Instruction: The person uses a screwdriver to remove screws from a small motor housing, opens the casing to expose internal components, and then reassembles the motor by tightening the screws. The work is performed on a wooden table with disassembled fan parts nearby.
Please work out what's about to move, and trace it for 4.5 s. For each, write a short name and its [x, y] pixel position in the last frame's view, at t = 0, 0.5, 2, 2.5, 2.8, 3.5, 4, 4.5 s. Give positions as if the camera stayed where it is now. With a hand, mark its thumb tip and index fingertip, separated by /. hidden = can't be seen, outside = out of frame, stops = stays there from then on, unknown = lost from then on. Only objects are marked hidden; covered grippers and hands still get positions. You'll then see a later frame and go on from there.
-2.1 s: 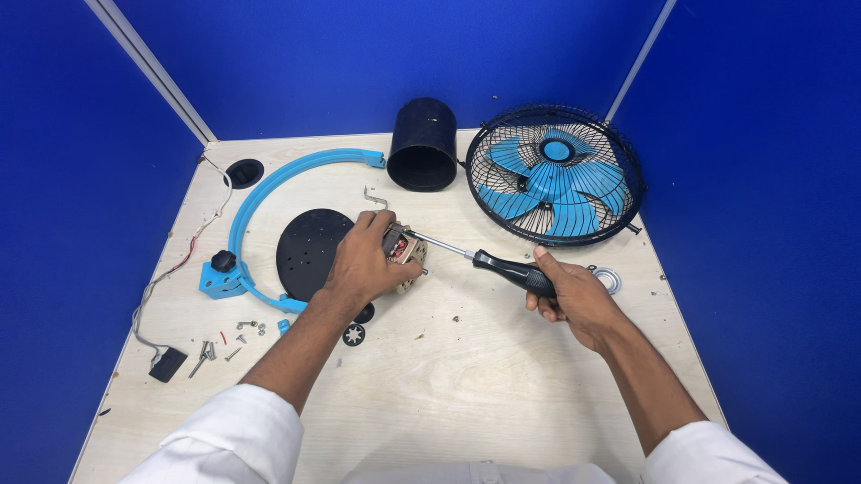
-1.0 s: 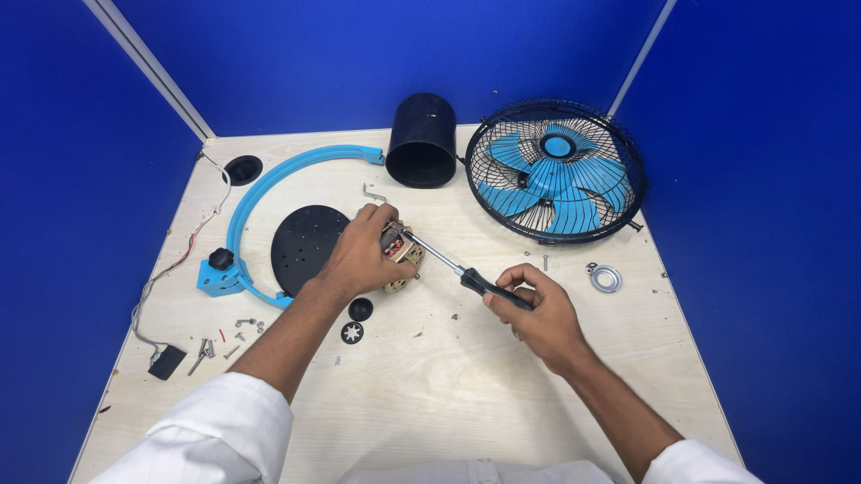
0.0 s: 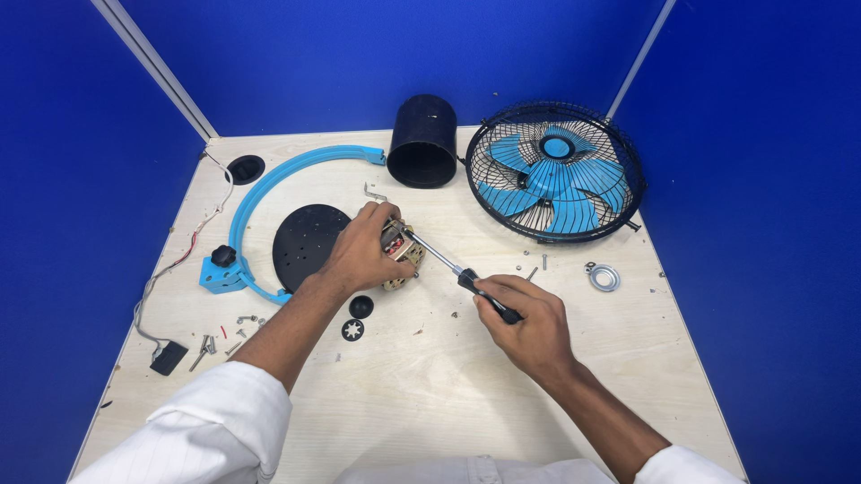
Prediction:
black-handled screwdriver: [467, 278] [469, 278] [471, 280] [469, 278] [495, 288] [475, 276] [491, 268] [491, 268]
small metal fan motor: [401, 251] [401, 256] [402, 254] [402, 253] [402, 254] [418, 249] [419, 256] [414, 263]
left hand: [406, 277]/[395, 220] [406, 281]/[396, 224] [409, 277]/[396, 223] [409, 273]/[391, 221] [411, 270]/[395, 220] [431, 252]/[410, 219] [428, 275]/[406, 231] [424, 282]/[401, 232]
right hand: [479, 303]/[477, 285] [479, 296]/[477, 283] [481, 296]/[481, 284] [486, 287]/[480, 283] [517, 302]/[509, 295] [486, 295]/[489, 287] [528, 281]/[529, 279] [533, 275]/[536, 263]

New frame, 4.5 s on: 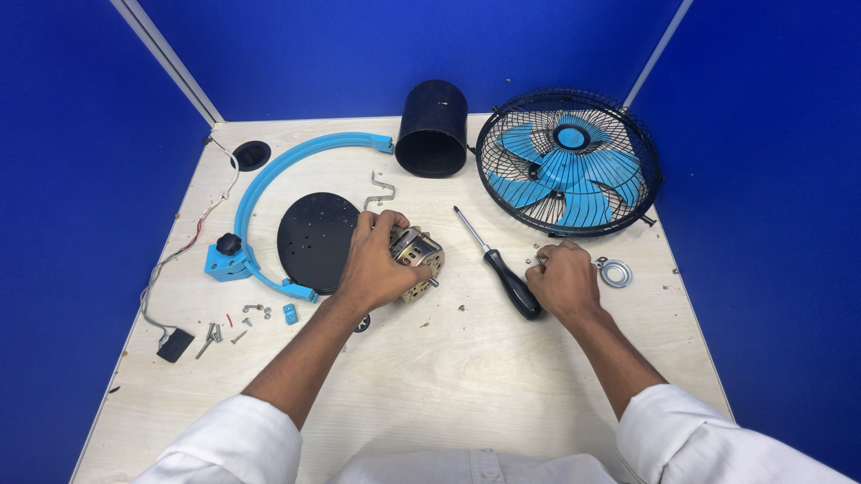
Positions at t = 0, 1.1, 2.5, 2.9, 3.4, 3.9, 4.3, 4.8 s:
small metal fan motor: [417, 258] [412, 262] [416, 279] [407, 281] [404, 277] [405, 275] [406, 281] [405, 284]
long metal screw: hidden [510, 261] [427, 251] [423, 256] [424, 253] [423, 252] hidden hidden
left hand: [427, 278]/[403, 226] [425, 282]/[400, 232] [412, 239]/[418, 238] [404, 241]/[412, 237] [398, 235]/[407, 230] [397, 238]/[406, 231] [402, 240]/[413, 234] [402, 244]/[413, 238]
right hand: [537, 270]/[541, 258] [526, 273]/[516, 262] [435, 254]/[430, 252] [432, 263]/[432, 258] [437, 262]/[431, 259] [435, 257]/[431, 253] [432, 261]/[423, 258] [437, 261]/[428, 264]

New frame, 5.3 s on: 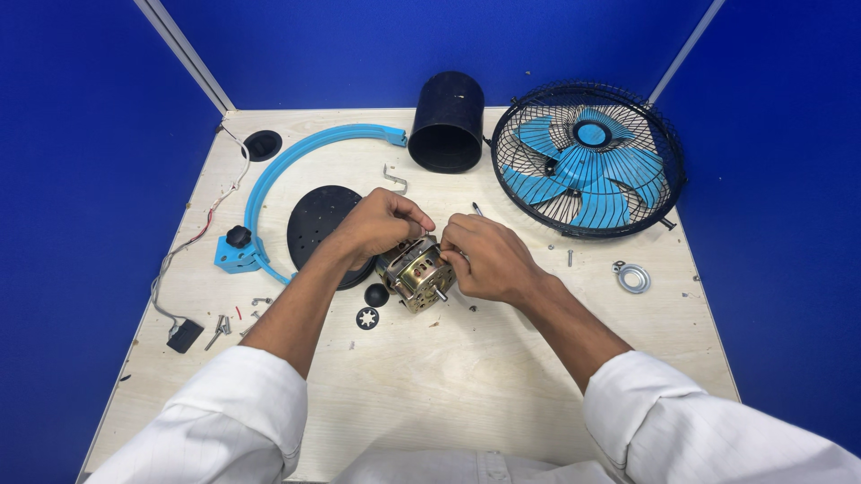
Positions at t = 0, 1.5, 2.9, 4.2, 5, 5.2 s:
left hand: [418, 235]/[429, 233] [411, 238]/[424, 232] [422, 234]/[417, 232] [441, 281]/[425, 249] [442, 280]/[425, 241] [442, 283]/[426, 240]
right hand: [449, 255]/[452, 256] [438, 252]/[443, 255] [438, 251]/[441, 252] [440, 250]/[438, 245] [446, 248]/[449, 252] [448, 249]/[451, 253]

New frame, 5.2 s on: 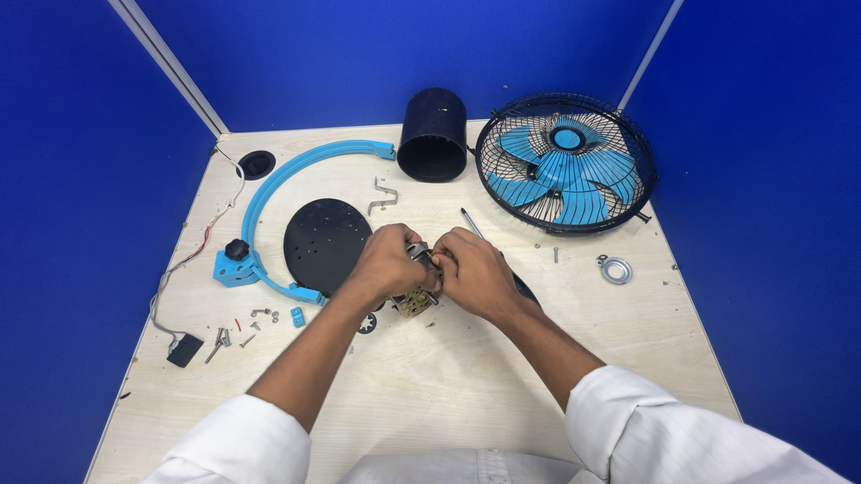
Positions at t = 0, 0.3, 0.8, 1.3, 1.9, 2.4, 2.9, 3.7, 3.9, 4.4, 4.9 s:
black-handled screwdriver: [472, 226] [472, 226] [472, 226] [472, 226] [472, 226] [472, 226] [472, 226] [488, 263] [492, 269] [495, 276] [485, 274]
small metal fan motor: [417, 281] [409, 281] [409, 284] [409, 285] [410, 285] [408, 285] [411, 282] [410, 278] [409, 270] [407, 248] [406, 248]
left hand: [434, 292]/[416, 250] [417, 275]/[410, 250] [416, 275]/[413, 249] [417, 277]/[411, 251] [419, 279]/[402, 251] [415, 277]/[397, 247] [437, 289]/[405, 246] [426, 281]/[403, 249] [424, 272]/[405, 242] [420, 248]/[401, 215] [423, 249]/[403, 217]
right hand: [438, 258]/[441, 262] [440, 261]/[440, 264] [442, 260]/[437, 260] [427, 257]/[421, 253] [431, 257]/[434, 262] [429, 256]/[433, 260] [426, 253]/[428, 253] [479, 301]/[497, 266] [495, 301]/[501, 266] [516, 299]/[507, 282] [502, 302]/[497, 281]

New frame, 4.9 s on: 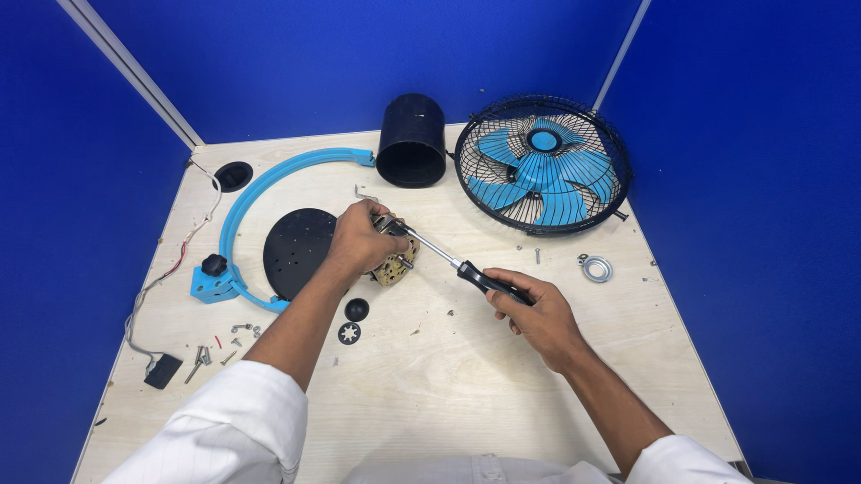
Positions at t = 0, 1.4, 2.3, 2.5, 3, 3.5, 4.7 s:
black-handled screwdriver: [470, 272] [470, 262] [475, 253] stops
right hand: [488, 299]/[483, 280] [493, 296]/[482, 269] [529, 246]/[515, 270] [521, 257]/[512, 257] [539, 239]/[520, 249] [541, 239]/[520, 258] [519, 270]/[529, 249]

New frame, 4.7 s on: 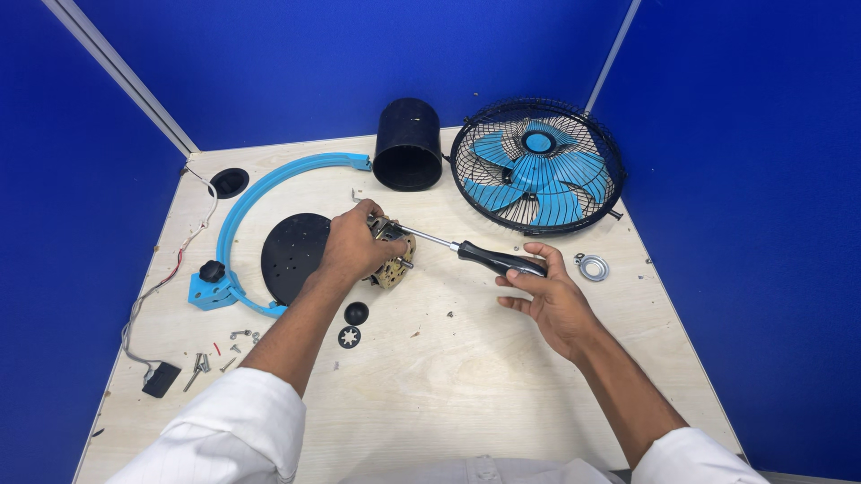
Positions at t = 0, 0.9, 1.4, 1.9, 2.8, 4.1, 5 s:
right hand: [516, 272]/[526, 252] [520, 246]/[504, 279] [519, 248]/[501, 273] [516, 250]/[505, 275] [509, 269]/[513, 254] [514, 245]/[500, 269] [510, 253]/[499, 271]

